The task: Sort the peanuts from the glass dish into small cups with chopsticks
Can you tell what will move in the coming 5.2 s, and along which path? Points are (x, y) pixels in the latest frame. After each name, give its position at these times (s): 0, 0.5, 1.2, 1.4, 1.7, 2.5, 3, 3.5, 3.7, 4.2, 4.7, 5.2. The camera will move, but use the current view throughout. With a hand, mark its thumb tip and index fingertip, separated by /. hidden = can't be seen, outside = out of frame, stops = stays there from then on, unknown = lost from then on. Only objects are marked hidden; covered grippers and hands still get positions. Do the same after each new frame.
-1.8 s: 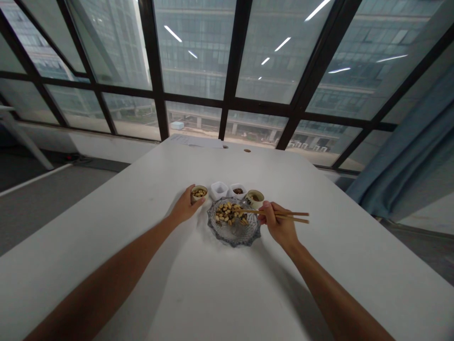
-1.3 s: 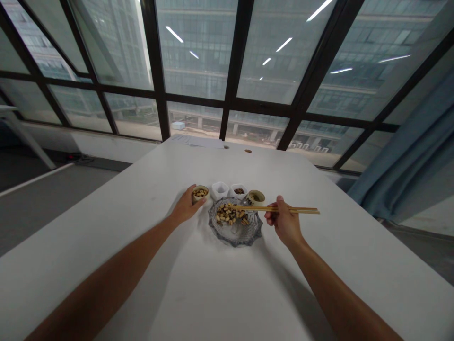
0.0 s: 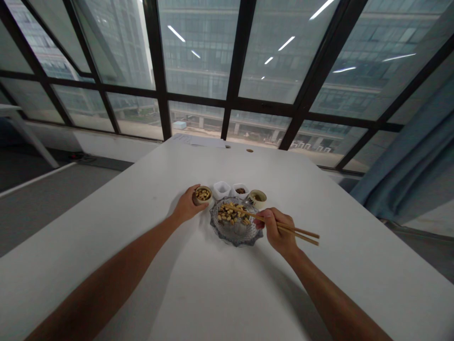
pair of wooden chopsticks: (284, 227) (285, 207) (276, 211) (285, 212) (277, 217) (273, 219) (275, 222) (267, 225) (267, 225) (268, 225) (275, 208) (276, 208)
right hand: (265, 210)/(256, 221) (284, 195)/(273, 201) (268, 199)/(264, 211) (274, 199)/(268, 211) (261, 207)/(263, 221) (259, 209)/(259, 222) (259, 209)/(256, 222) (252, 215)/(251, 225) (250, 214)/(251, 225) (251, 214)/(252, 226) (279, 193)/(269, 206) (283, 195)/(270, 205)

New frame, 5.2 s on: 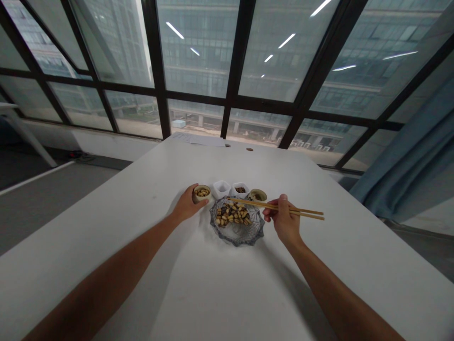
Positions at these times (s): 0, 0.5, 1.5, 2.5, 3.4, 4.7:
pair of wooden chopsticks: (277, 207) (290, 209) (272, 213) (271, 213) (255, 202) (265, 223)
left hand: (207, 200)/(198, 185) (226, 194)/(221, 177) (224, 193)/(220, 179) (205, 201)/(198, 185) stops
right hand: (283, 194)/(270, 205) (292, 196)/(277, 204) (257, 203)/(255, 216) (277, 200)/(266, 210) (247, 192)/(244, 201) (249, 212)/(251, 221)

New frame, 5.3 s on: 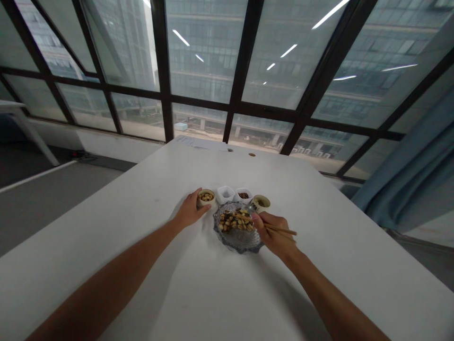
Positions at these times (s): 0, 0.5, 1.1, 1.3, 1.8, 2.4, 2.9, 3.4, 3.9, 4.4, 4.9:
pair of wooden chopsticks: (268, 226) (268, 226) (263, 232) (276, 233) (278, 218) (291, 226) (308, 217) (303, 213) (285, 224) (281, 225) (274, 231)
left hand: (209, 205)/(202, 189) (208, 205)/(202, 189) (209, 205)/(202, 189) (209, 205)/(202, 189) (209, 207)/(202, 188) (209, 203)/(200, 186) (259, 207)/(260, 188) (258, 209)/(260, 189) (227, 194)/(227, 184) (206, 201)/(199, 188) (207, 202)/(199, 188)
right hand: (252, 215)/(256, 229) (253, 214)/(258, 229) (249, 220)/(255, 234) (257, 219)/(257, 230) (282, 206)/(275, 217) (286, 213)/(275, 221) (300, 203)/(291, 214) (296, 201)/(291, 214) (271, 214)/(275, 231) (267, 215)/(265, 227) (258, 223)/(256, 230)

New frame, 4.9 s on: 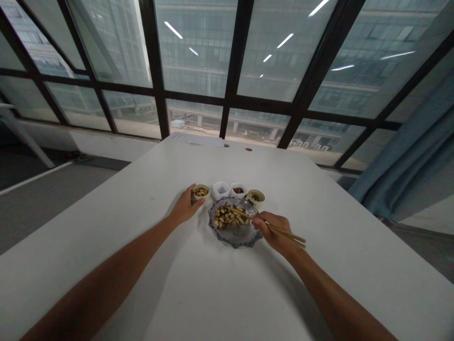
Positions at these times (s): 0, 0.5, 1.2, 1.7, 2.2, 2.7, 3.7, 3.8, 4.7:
pair of wooden chopsticks: (269, 225) (275, 215) (274, 236) (279, 205) (276, 218) (283, 215) (275, 214) (276, 213) (265, 223)
right hand: (253, 218)/(251, 225) (280, 203)/(270, 212) (263, 226)/(257, 230) (268, 194)/(265, 200) (260, 208)/(264, 223) (286, 199)/(278, 212) (280, 201)/(272, 213) (281, 200)/(273, 212) (247, 216)/(253, 230)

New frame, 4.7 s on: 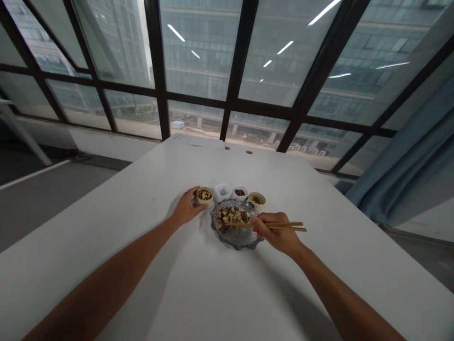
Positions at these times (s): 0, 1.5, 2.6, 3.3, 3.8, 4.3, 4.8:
pair of wooden chopsticks: (267, 225) (261, 217) (278, 212) (262, 212) (256, 210) (266, 219) (274, 216)
left hand: (206, 204)/(200, 187) (206, 204)/(201, 188) (214, 196)/(208, 179) (226, 197)/(225, 177) (226, 197)/(225, 179) (226, 196)/(222, 182) (201, 197)/(194, 184)
right hand: (249, 218)/(254, 232) (244, 210)/(250, 223) (284, 199)/(276, 210) (250, 202)/(246, 206) (247, 205)/(244, 208) (252, 209)/(254, 222) (277, 204)/(266, 214)

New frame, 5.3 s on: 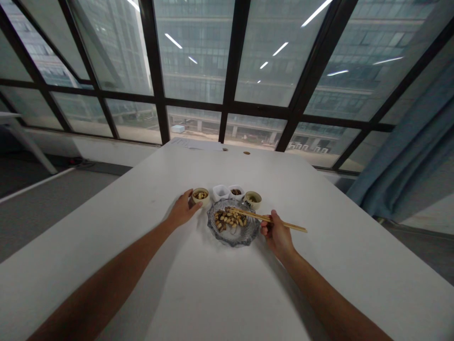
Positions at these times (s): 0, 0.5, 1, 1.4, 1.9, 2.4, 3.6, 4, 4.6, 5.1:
pair of wooden chopsticks: (270, 220) (276, 225) (249, 203) (263, 222) (272, 217) (260, 223) (270, 215) (271, 238) (278, 211) (277, 210)
left hand: (200, 203)/(194, 191) (201, 203)/(195, 191) (202, 204)/(197, 191) (202, 204)/(197, 191) (201, 204)/(197, 191) (202, 204)/(197, 191) (202, 204)/(198, 191) (202, 204)/(198, 191) (213, 197)/(204, 180) (238, 197)/(238, 177)
right hand: (272, 207)/(267, 218) (273, 213)/(263, 220) (237, 195)/(238, 206) (251, 208)/(251, 226) (259, 204)/(255, 217) (245, 212)/(247, 227) (271, 202)/(264, 213) (252, 225)/(252, 230) (277, 198)/(268, 206) (271, 199)/(265, 205)

